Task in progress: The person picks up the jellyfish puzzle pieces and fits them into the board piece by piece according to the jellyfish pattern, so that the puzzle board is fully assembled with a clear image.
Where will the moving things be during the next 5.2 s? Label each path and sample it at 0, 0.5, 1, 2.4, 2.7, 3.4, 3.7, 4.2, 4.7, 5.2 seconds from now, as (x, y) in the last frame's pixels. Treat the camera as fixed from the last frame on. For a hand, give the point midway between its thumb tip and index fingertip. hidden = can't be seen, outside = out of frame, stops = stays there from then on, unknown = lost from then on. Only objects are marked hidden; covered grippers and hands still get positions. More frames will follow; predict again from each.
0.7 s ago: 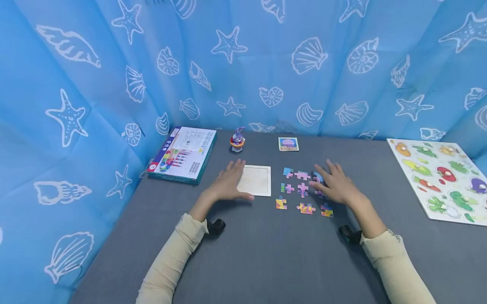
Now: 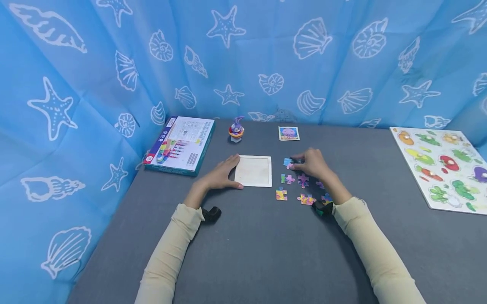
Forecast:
light blue corner puzzle piece: (288, 162) (285, 159) (255, 161) (246, 161) stops
pink jellyfish head puzzle piece: (303, 166) (303, 166) (303, 166) hidden (301, 165) (302, 165) (299, 163) (266, 159) (254, 161) (253, 160)
right hand: (296, 162) (292, 159) (263, 161) (288, 157) (309, 162) (309, 165) (308, 164) (273, 160) (262, 161) (261, 161)

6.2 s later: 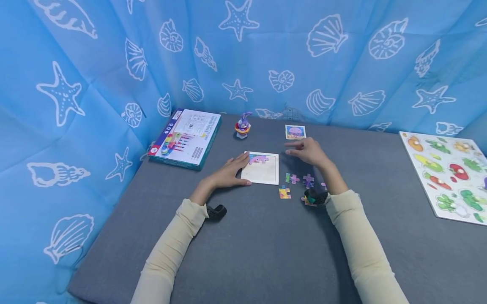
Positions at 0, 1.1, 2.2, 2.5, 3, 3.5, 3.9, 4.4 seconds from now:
blue and pink corner puzzle piece: hidden (325, 169) (301, 156) (280, 158) (272, 160) stops
right hand: (291, 149) (334, 169) (309, 156) (287, 157) (277, 160) (274, 161) (276, 161) (294, 167)

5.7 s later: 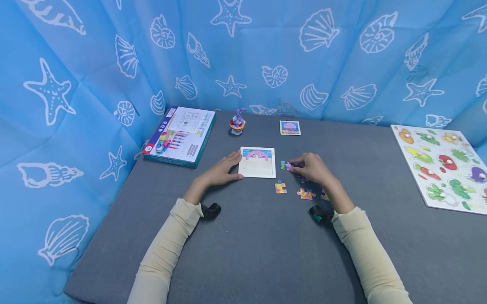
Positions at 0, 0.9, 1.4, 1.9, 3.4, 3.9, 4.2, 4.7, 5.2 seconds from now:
green and pink puzzle piece: (287, 165) (259, 159) (248, 161) stops
right hand: (294, 165) (268, 159) (255, 160) (251, 159) (249, 154) (250, 154) (256, 157) (252, 161) (257, 158)

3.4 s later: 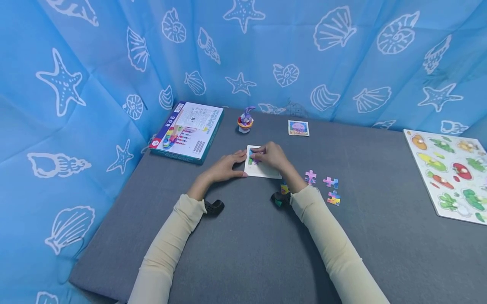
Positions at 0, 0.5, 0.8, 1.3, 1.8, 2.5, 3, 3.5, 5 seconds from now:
purple-pink tentacle puzzle piece: (310, 177) (310, 177) (310, 177) (310, 177) (310, 177) (310, 177) (310, 177) (309, 173) (262, 161)
right hand: (256, 153) (257, 153) (263, 157) (259, 161) (264, 158) (310, 166) (318, 177) (317, 174) (265, 162)

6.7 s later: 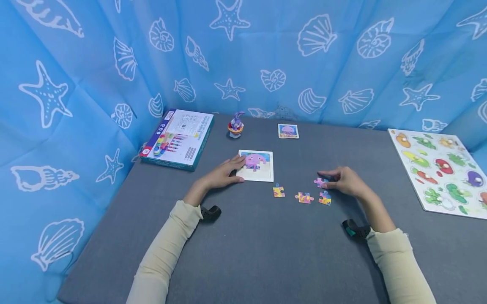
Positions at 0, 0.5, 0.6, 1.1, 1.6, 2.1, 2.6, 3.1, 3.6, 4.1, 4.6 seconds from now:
pink and blue edge puzzle piece: (321, 182) (321, 182) (321, 182) (320, 181) (300, 167) (265, 165) stops
right hand: (326, 180) (330, 182) (331, 182) (330, 182) (309, 170) (275, 168) (269, 167) (268, 166) (283, 183) (283, 188) (282, 192)

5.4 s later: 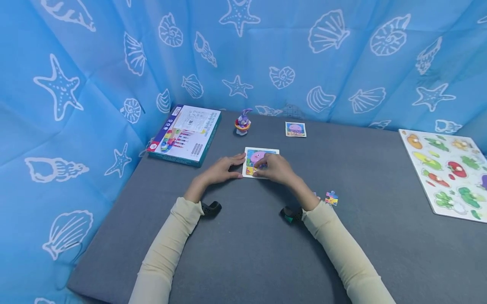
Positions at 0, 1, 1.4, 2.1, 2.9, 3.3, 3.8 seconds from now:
right hand: (258, 171) (255, 168) (259, 164) (307, 173) (317, 198) stops

